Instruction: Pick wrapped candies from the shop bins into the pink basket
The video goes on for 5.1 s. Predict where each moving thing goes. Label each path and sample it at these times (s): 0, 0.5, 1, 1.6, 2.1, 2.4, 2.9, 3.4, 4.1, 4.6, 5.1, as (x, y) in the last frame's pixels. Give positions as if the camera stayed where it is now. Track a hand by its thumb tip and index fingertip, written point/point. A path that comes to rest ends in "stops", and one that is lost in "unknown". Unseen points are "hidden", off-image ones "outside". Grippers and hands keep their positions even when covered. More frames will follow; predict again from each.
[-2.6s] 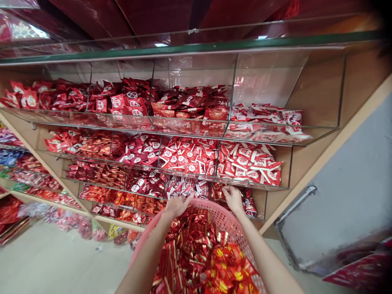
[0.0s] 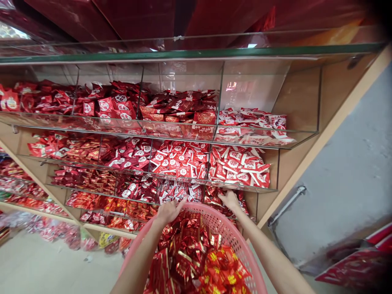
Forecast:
right hand: (219, 194)/(221, 193) (218, 204)/(214, 203) (192, 262)/(181, 252) (176, 259)/(173, 257) (217, 194)/(217, 194) (212, 197)/(218, 192) (212, 198)/(219, 195) (219, 205)/(221, 202) (177, 236)/(170, 232) (167, 242)/(163, 237) (201, 203)/(202, 210)

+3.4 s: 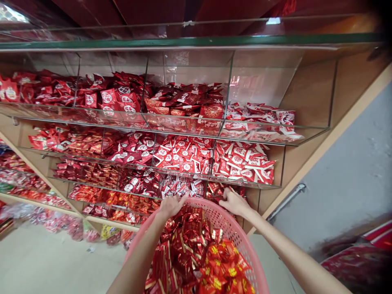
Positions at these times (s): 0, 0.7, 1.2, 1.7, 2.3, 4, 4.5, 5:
red and gold wrapped candy: hidden hidden hidden hidden hidden (205, 207) (189, 217) hidden
right hand: (221, 200)/(224, 197) (180, 230)/(173, 226) (170, 235)/(165, 231) (204, 198)/(205, 205) (217, 189)/(209, 183) (207, 207)/(202, 205) (184, 225)/(184, 216) (181, 228)/(179, 222)

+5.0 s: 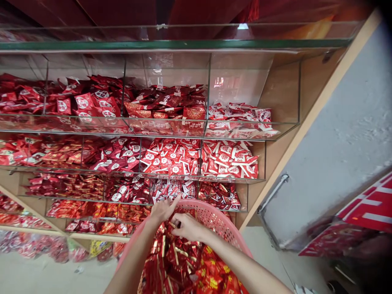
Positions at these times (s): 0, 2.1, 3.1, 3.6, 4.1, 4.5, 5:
pink plastic basket: (186, 258) (186, 261) (185, 265) (189, 266) (189, 266) (192, 267) (191, 269)

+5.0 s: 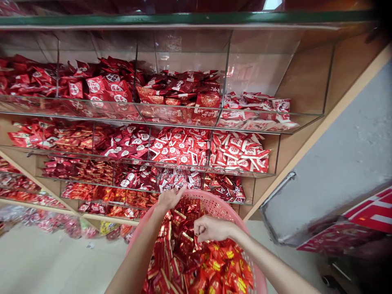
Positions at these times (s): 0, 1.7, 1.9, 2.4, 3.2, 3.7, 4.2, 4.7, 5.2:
pink plastic basket: (195, 252) (192, 238) (192, 238) (192, 239) (193, 240) (192, 240) (194, 241) (194, 243) (194, 250)

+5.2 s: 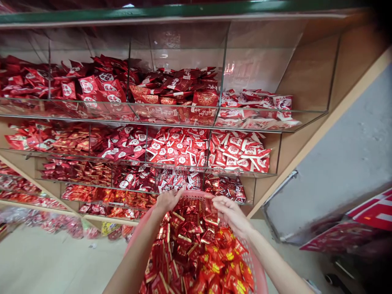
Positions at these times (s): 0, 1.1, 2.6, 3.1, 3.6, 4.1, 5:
red and gold wrapped candy: hidden hidden hidden (204, 261) (201, 239) hidden hidden
right hand: (215, 205)/(213, 202) (213, 180)/(212, 181) (189, 238)/(190, 236) (208, 268)/(203, 262) (204, 232)/(207, 239) (203, 218)/(203, 222) (186, 272)/(184, 273)

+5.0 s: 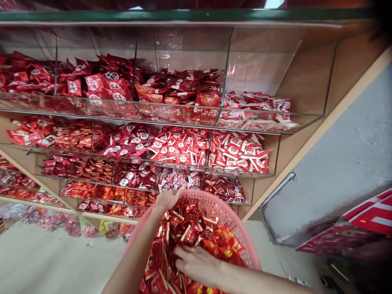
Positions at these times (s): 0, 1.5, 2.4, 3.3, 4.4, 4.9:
right hand: (184, 269)/(183, 269) (221, 184)/(221, 191) (171, 240)/(172, 240) (205, 189)/(210, 190) (213, 178)/(213, 180) (213, 190)/(207, 190)

